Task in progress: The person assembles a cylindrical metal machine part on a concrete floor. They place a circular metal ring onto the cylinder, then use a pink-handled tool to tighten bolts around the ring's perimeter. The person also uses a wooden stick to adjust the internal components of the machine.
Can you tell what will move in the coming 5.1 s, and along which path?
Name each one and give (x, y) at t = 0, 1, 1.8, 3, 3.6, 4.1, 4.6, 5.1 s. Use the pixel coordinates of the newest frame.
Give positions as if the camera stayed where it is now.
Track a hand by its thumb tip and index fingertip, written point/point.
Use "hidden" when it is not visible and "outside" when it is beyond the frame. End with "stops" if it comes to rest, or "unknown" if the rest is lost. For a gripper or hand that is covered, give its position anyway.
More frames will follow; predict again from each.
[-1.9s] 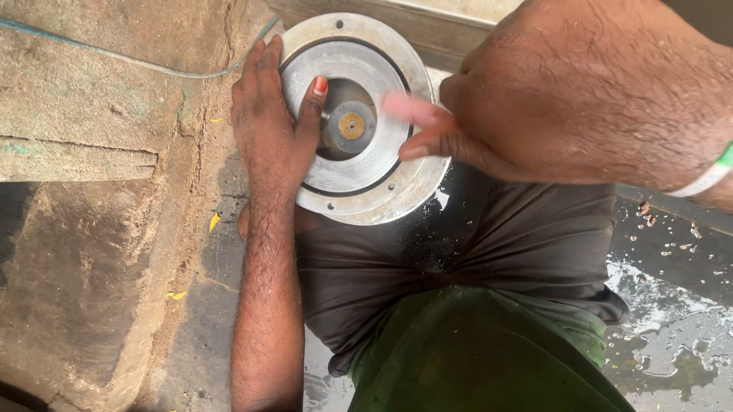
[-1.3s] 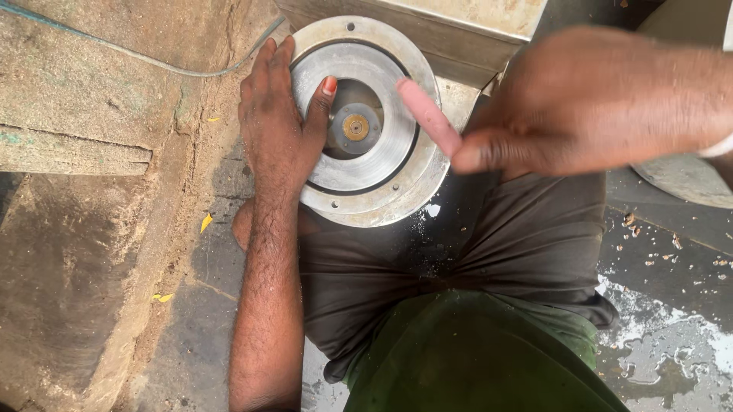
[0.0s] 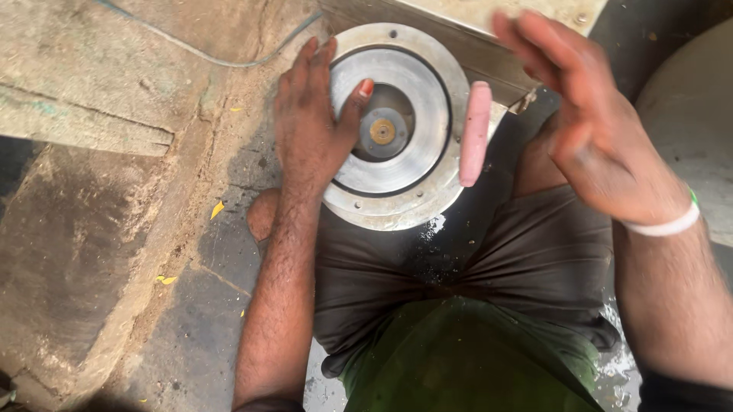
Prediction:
pink T-handle hex key: (473, 134) (468, 131) (470, 133) hidden (463, 152) (466, 169) (467, 161) (423, 133)
left hand: (367, 90)/(326, 43) (364, 90)/(325, 45) (364, 93)/(326, 48) (581, 152)/(521, 142) (490, 124)/(463, 146) (486, 153)/(461, 156) (499, 144)/(475, 143) (465, 133)/(400, 72)
right hand: (572, 143)/(541, 23) (640, 126)/(571, 83) (618, 122)/(519, 56) (522, 25)/(530, 17) (520, 22)/(531, 18) (507, 24)/(509, 28) (512, 24)/(523, 23) (494, 32)/(500, 22)

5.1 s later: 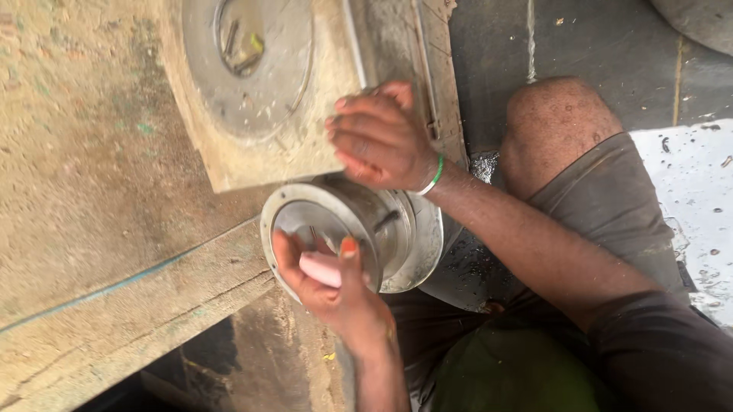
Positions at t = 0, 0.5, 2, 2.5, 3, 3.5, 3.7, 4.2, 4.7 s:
pink T-handle hex key: (322, 268) (315, 274) (176, 352) (272, 285) (261, 269) (250, 314) (276, 287) (281, 325) (304, 331)
left hand: (354, 244)/(285, 236) (342, 252)/(305, 245) (226, 302)/(182, 324) (238, 286)/(260, 282) (284, 282)/(267, 243) (284, 253)/(261, 257) (288, 256)/(273, 252) (299, 245)/(282, 245) (295, 243)/(286, 241)
right hand: (336, 144)/(333, 137) (320, 159)/(325, 148) (352, 135)/(344, 128) (250, 65)/(255, 55) (299, 284)/(235, 257) (220, 314)/(218, 292) (248, 293)/(286, 288) (280, 331)/(265, 304) (311, 328)/(292, 338)

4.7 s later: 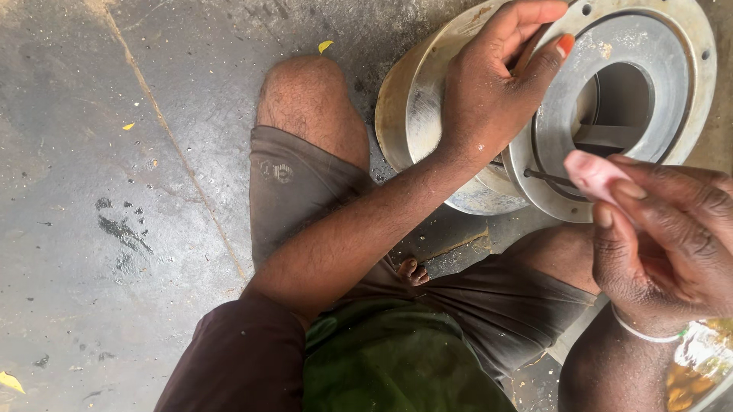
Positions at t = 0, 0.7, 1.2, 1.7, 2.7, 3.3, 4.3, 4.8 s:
pink T-handle hex key: (596, 179) (594, 185) (592, 189) (605, 191) (599, 194) (589, 201) (579, 192) (585, 197)
left hand: (559, 47)/(555, 21) (560, 49)/(553, 21) (557, 51)/(557, 27) (559, 50)/(559, 25) (542, 53)/(544, 35) (536, 43)/(536, 25) (519, 18)/(541, 18) (501, 7)/(539, 20)
right hand: (609, 195)/(617, 177) (609, 197)/(612, 191) (597, 196)/(603, 187) (613, 216)/(594, 169) (605, 215)/(611, 240) (609, 212)/(612, 220) (605, 205)/(593, 183) (606, 213)/(579, 178)

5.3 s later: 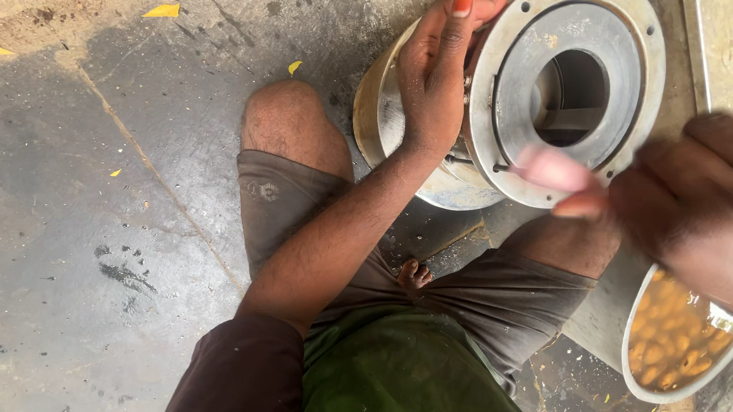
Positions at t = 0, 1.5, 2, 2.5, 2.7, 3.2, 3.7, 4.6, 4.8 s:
pink T-handle hex key: (553, 171) (557, 178) (555, 197) (543, 182) (538, 177) (533, 170) (532, 167) (543, 189) (542, 193)
left hand: (457, 16)/(492, 18) (459, 22)/(488, 19) (454, 19)/(487, 19) (453, 20)/(485, 20) (451, 21)/(485, 21) (452, 21)/(479, 24) (459, 26)/(479, 32) (463, 32)/(474, 58) (467, 23)/(474, 59)
right hand: (590, 228)/(556, 192) (573, 194)/(538, 170) (566, 215)/(537, 184) (559, 232)/(533, 196) (548, 231)/(525, 193) (530, 204)/(549, 179) (573, 220)/(556, 178) (548, 171)/(542, 160) (559, 211)/(554, 161)

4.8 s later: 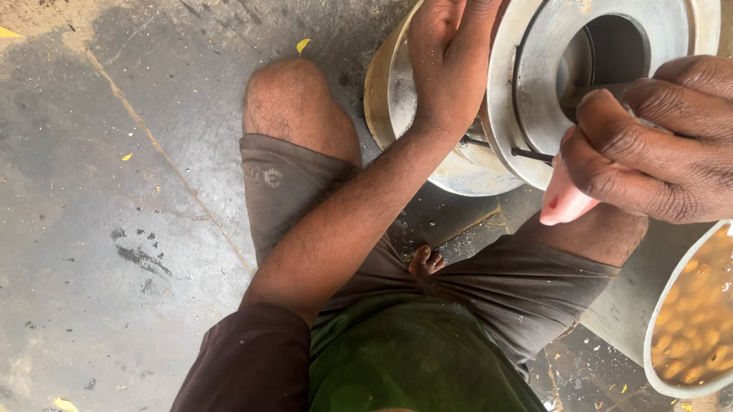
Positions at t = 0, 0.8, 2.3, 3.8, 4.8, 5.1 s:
pink T-handle hex key: (567, 177) (535, 209) outside outside outside outside
left hand: outside/(494, 26) outside/(475, 59) outside outside outside outside
right hand: (586, 197)/(583, 141) (510, 174)/(552, 169) outside outside outside outside

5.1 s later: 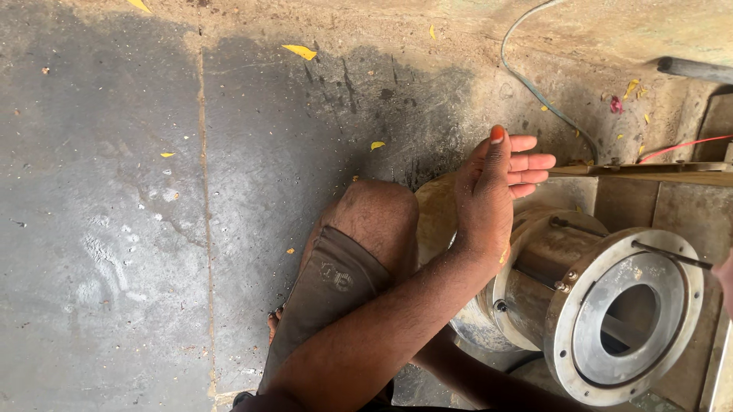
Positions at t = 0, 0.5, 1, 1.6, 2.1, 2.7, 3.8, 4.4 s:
pink T-handle hex key: (716, 270) (712, 279) (713, 280) (701, 282) (698, 277) (704, 284) (705, 267) outside
left hand: (495, 133)/(534, 142) (495, 137)/(532, 144) (498, 140)/(533, 151) (501, 140)/(534, 150) (502, 141)/(533, 151) (504, 143)/(538, 154) (509, 140)/(540, 152) (515, 134)/(548, 141)
right hand: (688, 248)/(689, 263) (687, 248)/(688, 261) (689, 284)/(692, 294) (679, 291)/(683, 297) (671, 292)/(677, 296) (666, 269)/(672, 270) (660, 255)/(675, 231) (716, 222)/(719, 230)

